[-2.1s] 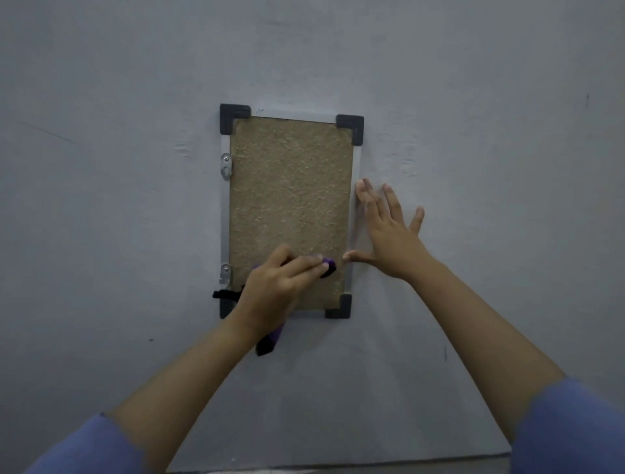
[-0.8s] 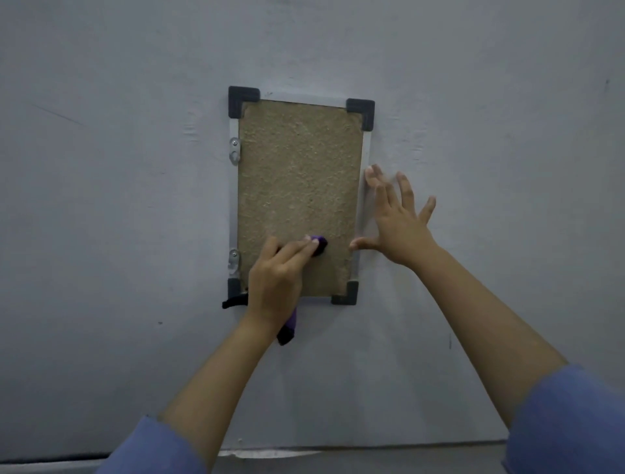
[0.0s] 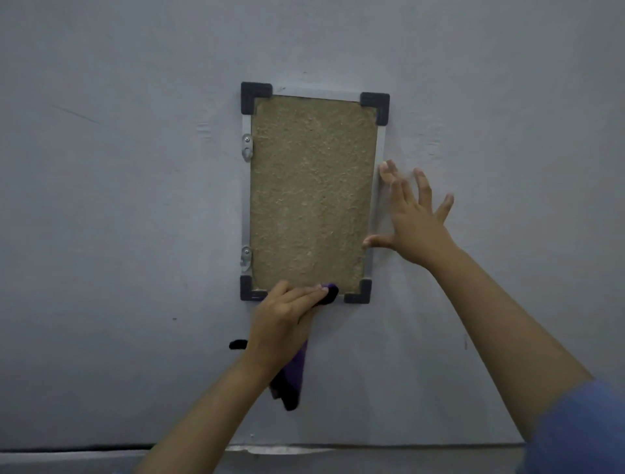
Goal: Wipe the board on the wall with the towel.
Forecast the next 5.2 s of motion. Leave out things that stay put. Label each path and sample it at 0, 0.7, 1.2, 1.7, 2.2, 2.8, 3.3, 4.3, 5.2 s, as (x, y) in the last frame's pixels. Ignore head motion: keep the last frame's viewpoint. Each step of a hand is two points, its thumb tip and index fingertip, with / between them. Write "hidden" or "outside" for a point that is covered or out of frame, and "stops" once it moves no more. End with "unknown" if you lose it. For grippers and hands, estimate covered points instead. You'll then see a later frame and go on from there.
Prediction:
purple towel with black trim: (293, 347) (315, 350) (347, 333) (356, 360) (366, 336) (368, 140) (370, 142) (369, 276) (345, 209)
left hand: (317, 307)/(324, 289) (317, 286)/(322, 260) (320, 292)/(323, 260) (342, 311)/(337, 304) (387, 268)/(380, 264) (265, 272)/(257, 178) (259, 271)/(255, 180) (261, 284)/(258, 189) (256, 291)/(243, 196)
right hand: (359, 240)/(387, 161) (340, 328)/(319, 316) (388, 307)/(376, 303) (373, 306)/(371, 305) (367, 305)/(394, 277) (362, 141)/(358, 113) (341, 146)/(350, 110) (377, 230)/(375, 254) (299, 208)/(306, 187)

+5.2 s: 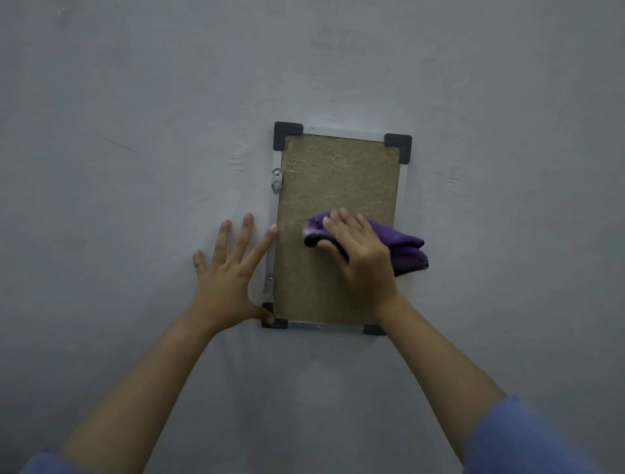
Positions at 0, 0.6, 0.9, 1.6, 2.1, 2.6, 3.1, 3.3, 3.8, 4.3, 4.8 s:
purple towel with black trim: (369, 241) (344, 343) (413, 219) (344, 177) (331, 261) (332, 296) (365, 310) (404, 315) (412, 151) (393, 260) (355, 343)
right hand: (324, 239)/(331, 219) (355, 300)/(343, 301) (454, 179)/(427, 207) (290, 169)/(298, 153) (282, 261)/(286, 244) (283, 308)/(284, 292) (324, 338)/(321, 326) (360, 326)/(359, 318) (422, 110)/(413, 124) (354, 257)/(354, 240) (330, 319)/(340, 305)

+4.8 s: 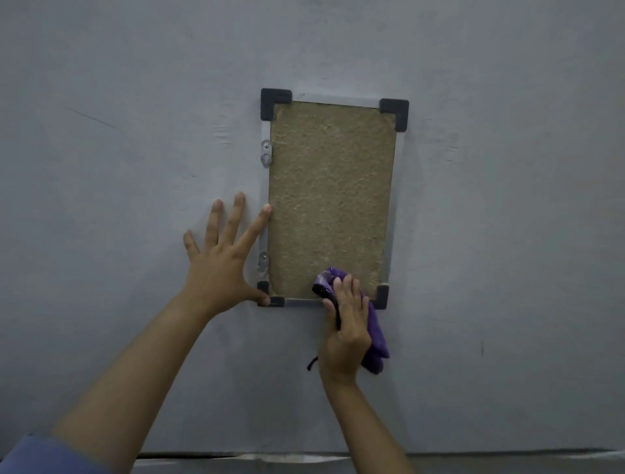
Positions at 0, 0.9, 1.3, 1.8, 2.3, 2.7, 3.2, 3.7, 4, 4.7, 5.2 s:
purple towel with black trim: (353, 319) (382, 232) (411, 170) (397, 302) (408, 152) (361, 155) (320, 196) (321, 264) (356, 137) (333, 288) (375, 300)
left hand: (272, 304)/(264, 206) (272, 305)/(262, 208) (273, 303)/(263, 207) (274, 305)/(263, 208) (274, 304)/(259, 206) (273, 304)/(258, 208) (274, 302)/(244, 202) (273, 304)/(256, 208) (272, 303)/(260, 211) stops
right hand: (327, 296)/(337, 281) (418, 191)/(393, 201) (387, 140)/(390, 129) (370, 290)/(367, 276) (431, 99)/(420, 113) (323, 102)/(331, 96) (267, 190)/(269, 178) (303, 238)/(304, 227) (346, 97)/(353, 97) (284, 300)/(286, 285) (337, 324)/(332, 314)

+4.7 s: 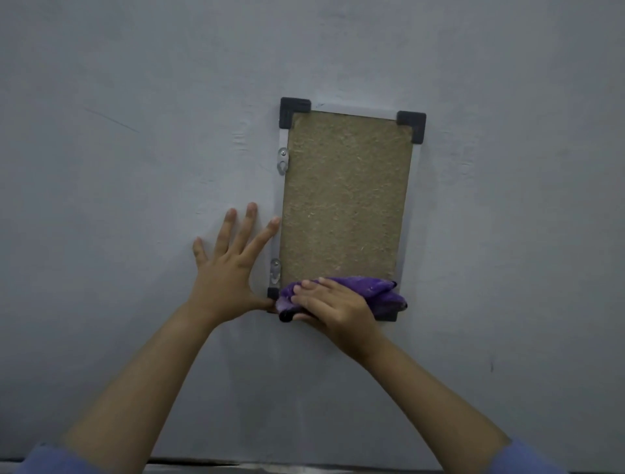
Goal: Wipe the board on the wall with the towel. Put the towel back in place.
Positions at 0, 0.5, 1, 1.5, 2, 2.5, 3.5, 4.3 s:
purple towel with black trim: (344, 296) (385, 310) (405, 367) (296, 347) (209, 361) (132, 386) outside outside
left hand: (282, 309)/(274, 217) (282, 311)/(273, 218) (302, 309)/(273, 237) (287, 328)/(296, 297) (217, 325)/(230, 329) (114, 325)/(115, 355) outside outside
right hand: (295, 307)/(297, 292) (347, 333)/(342, 322) (419, 315)/(405, 324) (303, 291)/(295, 305) (206, 360)/(211, 320) (182, 343)/(186, 323) outside outside

